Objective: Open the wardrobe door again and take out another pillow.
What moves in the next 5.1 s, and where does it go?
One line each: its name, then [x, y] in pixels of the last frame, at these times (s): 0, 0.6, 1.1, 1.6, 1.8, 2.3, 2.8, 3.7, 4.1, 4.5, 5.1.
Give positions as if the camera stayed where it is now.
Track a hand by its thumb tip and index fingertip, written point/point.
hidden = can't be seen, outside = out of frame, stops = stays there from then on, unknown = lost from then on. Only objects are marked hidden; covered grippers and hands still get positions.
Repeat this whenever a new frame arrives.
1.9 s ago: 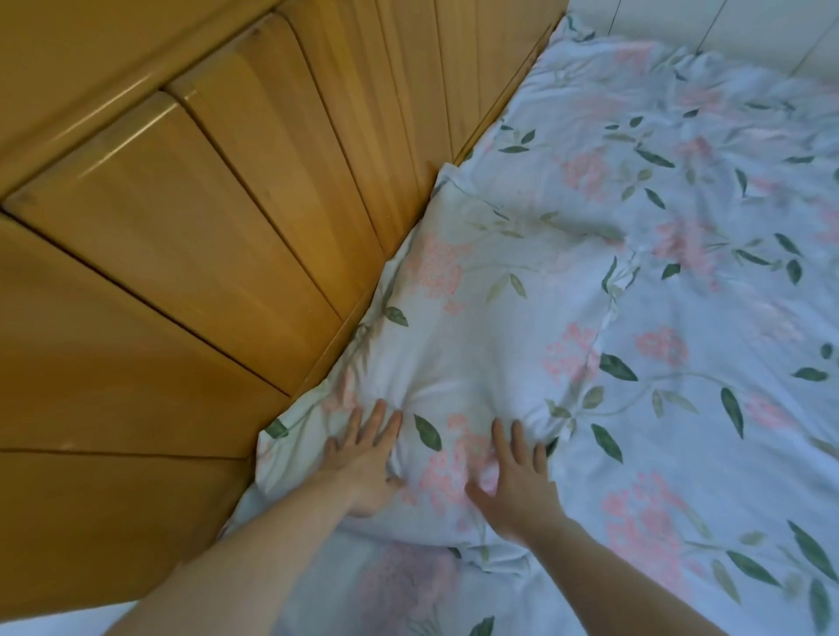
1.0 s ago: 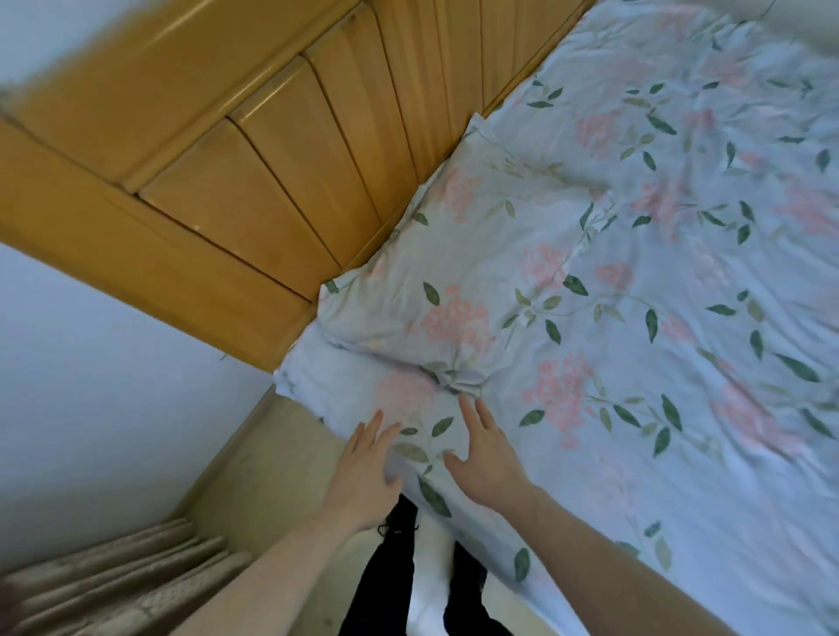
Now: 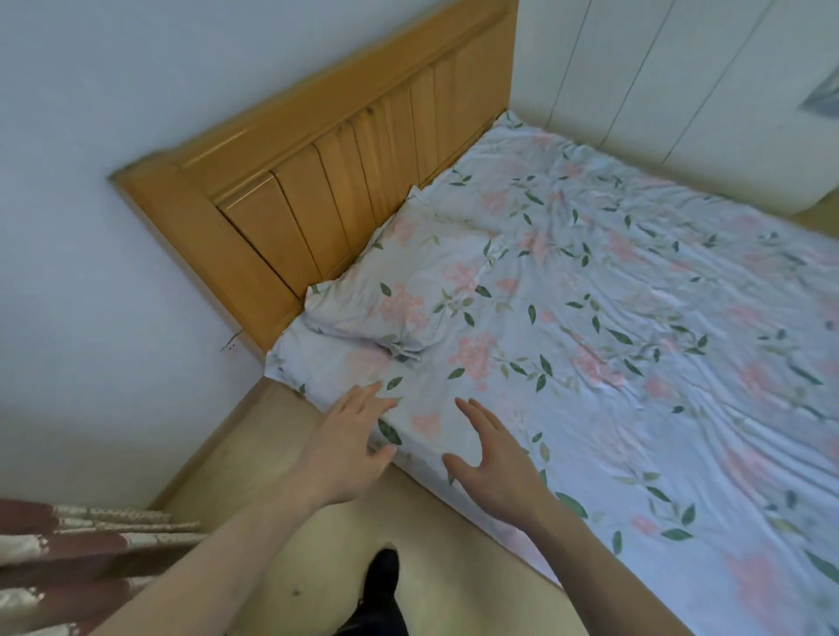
left hand: [395, 440]/[399, 397] [664, 598]/[649, 527] [805, 559]/[775, 493] outside outside outside unknown
right hand: [448, 450]/[459, 392] outside/[803, 561] outside outside outside outside unknown

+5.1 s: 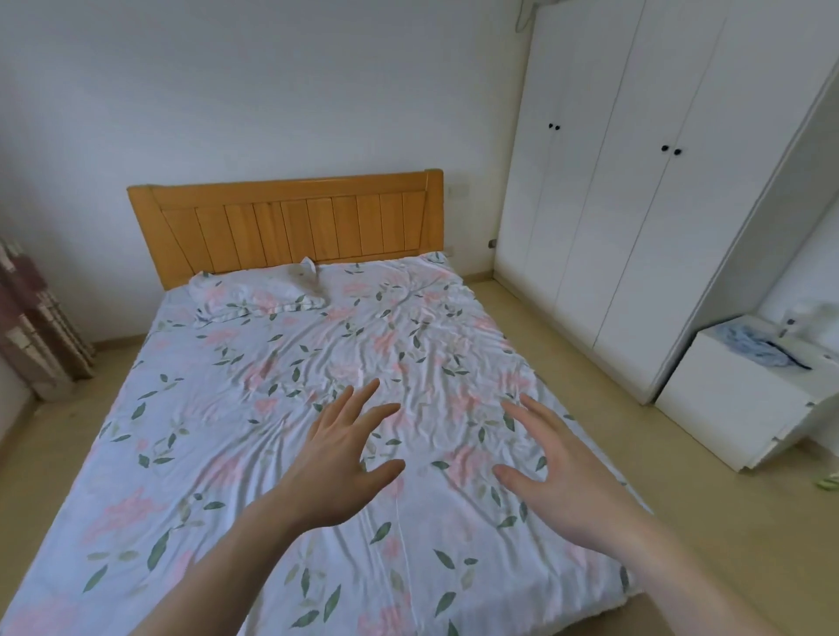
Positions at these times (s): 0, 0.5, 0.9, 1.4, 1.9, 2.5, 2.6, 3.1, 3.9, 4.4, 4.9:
left hand: [408, 454]/[402, 398] [590, 356]/[579, 322] [676, 333]/[662, 305] [761, 325]/[738, 302] [750, 279]/[720, 268] [714, 230]/[701, 216] [706, 222]/[693, 208] [647, 205]/[632, 195] [569, 162]/[563, 151] [550, 140]/[548, 128] [537, 130]/[536, 120]
right hand: [496, 457]/[503, 391] [643, 361]/[643, 322] [714, 342]/[709, 308] [830, 321]/[810, 291] [798, 268]/[782, 246] [739, 228]/[725, 211] [731, 219]/[718, 202] [666, 195]/[653, 180] [589, 158]/[583, 144] [568, 134]/[565, 123] [555, 125]/[554, 115]

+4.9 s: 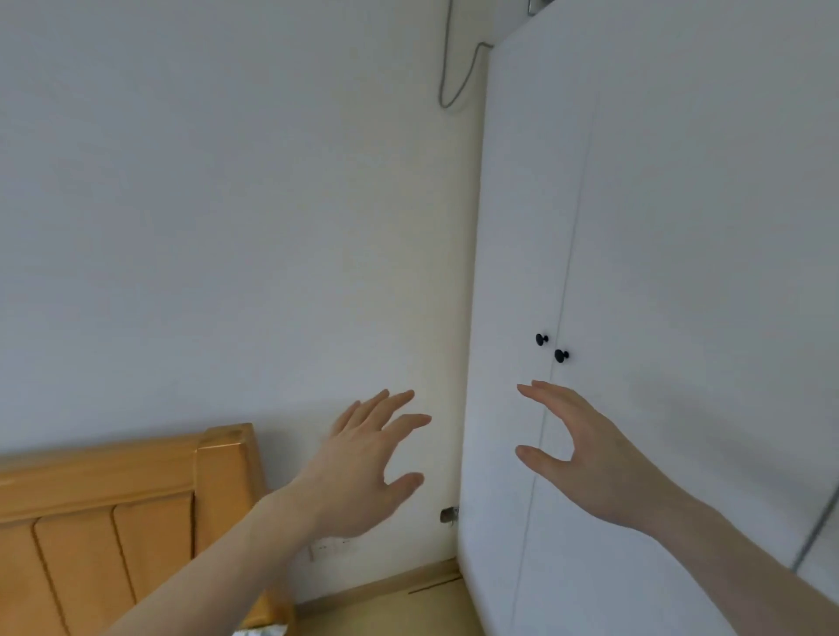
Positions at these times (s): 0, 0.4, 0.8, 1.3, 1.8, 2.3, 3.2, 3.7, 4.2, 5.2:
white wardrobe door with black knob, left-hinged: [518, 328] [518, 328] [518, 328] [525, 275] [468, 279] [418, 286] [390, 289] [383, 300] [363, 312] [363, 312]
white wardrobe door with black knob, right-hinged: [701, 341] [701, 341] [701, 341] [701, 341] [701, 341] [701, 341] [663, 381] [726, 466] [797, 612] outside
left hand: [426, 470]/[433, 408] [451, 380]/[463, 344] [532, 355]/[542, 324] [535, 358]/[544, 339] [460, 345]/[444, 337] [388, 325]/[377, 330] [353, 307]/[345, 312] [364, 335]/[349, 318] [411, 430]/[431, 415] [442, 463]/[462, 453]
right hand: [523, 449]/[521, 387] [522, 381]/[531, 340] [561, 371]/[570, 334] [554, 376]/[561, 344] [497, 380]/[504, 359] [484, 383]/[490, 366] [514, 415]/[524, 408] [467, 460]/[475, 455] [415, 508]/[417, 509] [475, 500]/[491, 517]

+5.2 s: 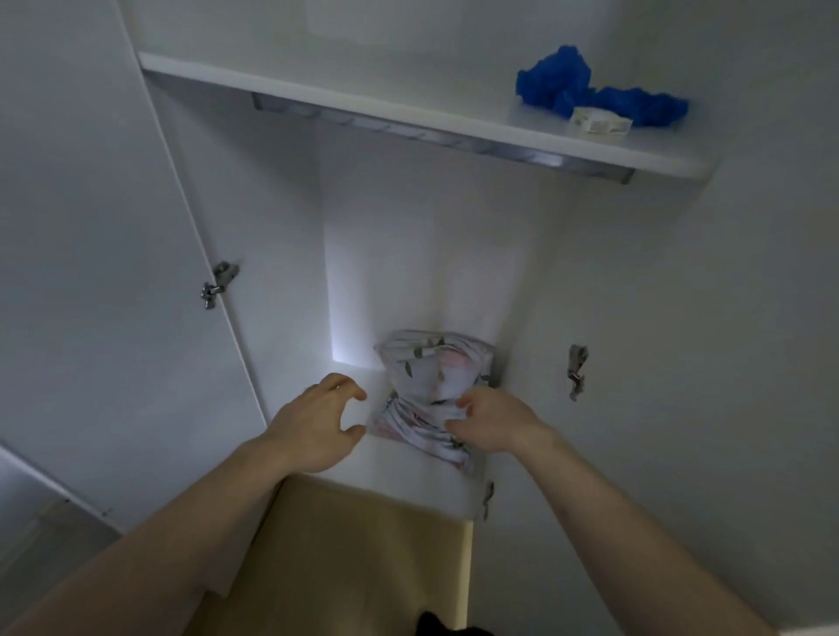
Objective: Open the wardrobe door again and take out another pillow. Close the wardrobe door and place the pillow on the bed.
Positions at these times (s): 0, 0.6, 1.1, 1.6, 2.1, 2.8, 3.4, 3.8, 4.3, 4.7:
floral pillow: [430, 391] [430, 391] [430, 391] [430, 391] [427, 382] [425, 391] [385, 419] [361, 481] [329, 572] [287, 608]
left hand: [366, 421]/[366, 390] [330, 401]/[330, 377] [369, 391]/[368, 371] [390, 378]/[389, 360] [383, 383]/[383, 368] [387, 386]/[388, 372] [375, 425]/[370, 389] [335, 471]/[330, 455] [302, 543]/[294, 529] [252, 567]/[241, 530]
right hand: [444, 422]/[455, 419] [406, 397]/[416, 371] [429, 390]/[436, 367] [444, 367]/[453, 340] [443, 361]/[457, 335] [446, 373]/[456, 366] [404, 411]/[397, 403] [383, 445]/[376, 437] [361, 568]/[339, 487] [338, 538]/[344, 540]

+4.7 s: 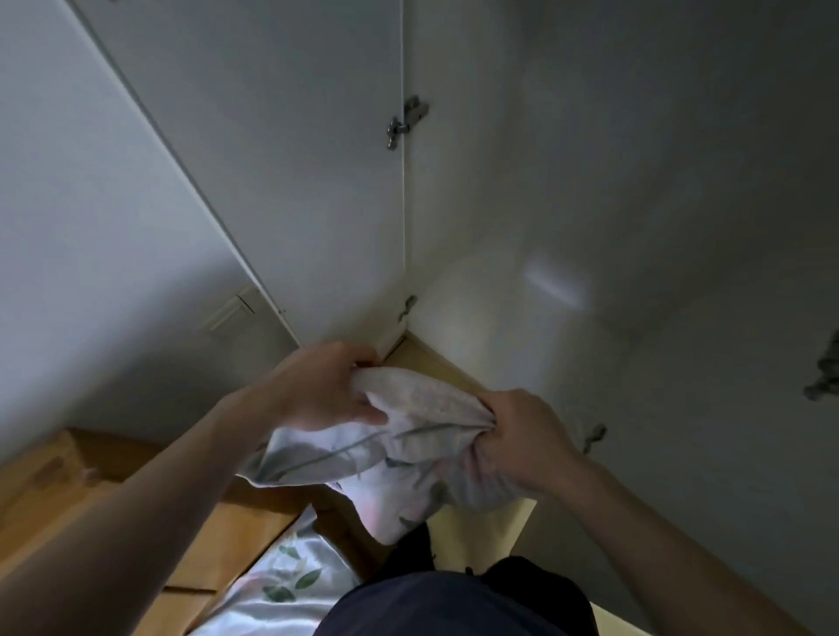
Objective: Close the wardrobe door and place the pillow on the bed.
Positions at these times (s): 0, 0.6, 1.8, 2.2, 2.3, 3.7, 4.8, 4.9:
white wardrobe door with black knob, left-hinged: [288, 144] [263, 54] outside outside outside outside stops
white wardrobe door with black knob, right-hinged: [728, 505] [728, 505] [728, 505] [728, 505] [728, 505] [728, 505] outside outside
floral pillow: [400, 452] [446, 457] [511, 450] [522, 435] [521, 435] outside outside outside
left hand: [388, 414]/[384, 377] [207, 156]/[132, 111] [598, 139]/[594, 111] [620, 133]/[638, 82] [612, 137]/[640, 79] outside outside outside
right hand: [469, 425]/[473, 428] [490, 413]/[484, 409] [583, 410]/[585, 405] [599, 406]/[616, 411] [599, 405]/[623, 414] outside unknown

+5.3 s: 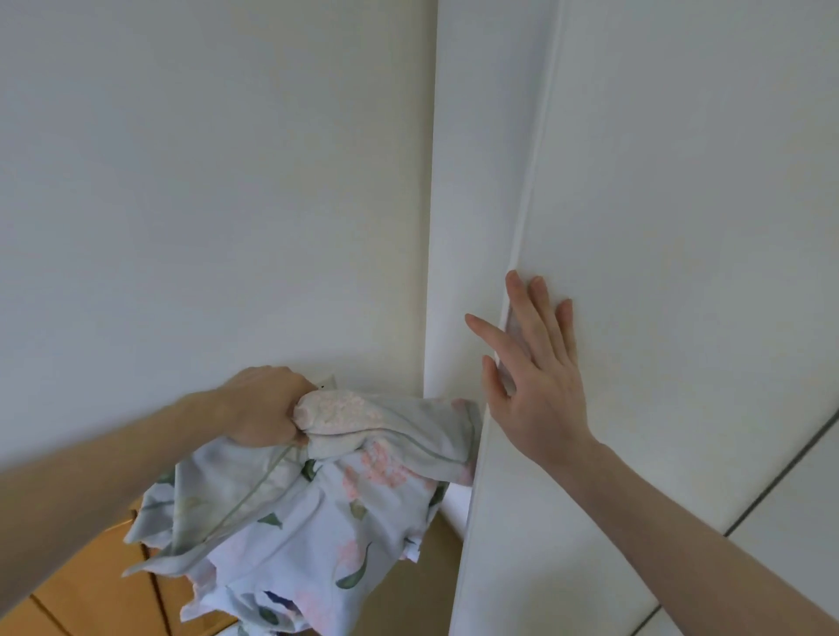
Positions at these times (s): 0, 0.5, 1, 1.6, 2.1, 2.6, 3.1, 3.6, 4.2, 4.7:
white wardrobe door with black knob, right-hinged: [655, 328] [636, 298] [651, 275] [658, 268] [642, 282] [642, 282] hidden hidden hidden hidden
floral pillow: [312, 505] [329, 448] [397, 421] [443, 411] [414, 464] [352, 543] outside outside outside outside
left hand: [307, 438]/[307, 423] [318, 390]/[316, 380] [373, 370]/[380, 357] [388, 359]/[405, 357] [359, 390]/[375, 399] [319, 448]/[309, 459] [12, 614]/outside outside outside outside
right hand: [502, 349]/[479, 312] [516, 318]/[494, 284] [542, 319]/[522, 281] [554, 313]/[534, 283] [532, 325]/[522, 288] [398, 425]/[373, 367] [197, 589]/[165, 543] outside outside outside

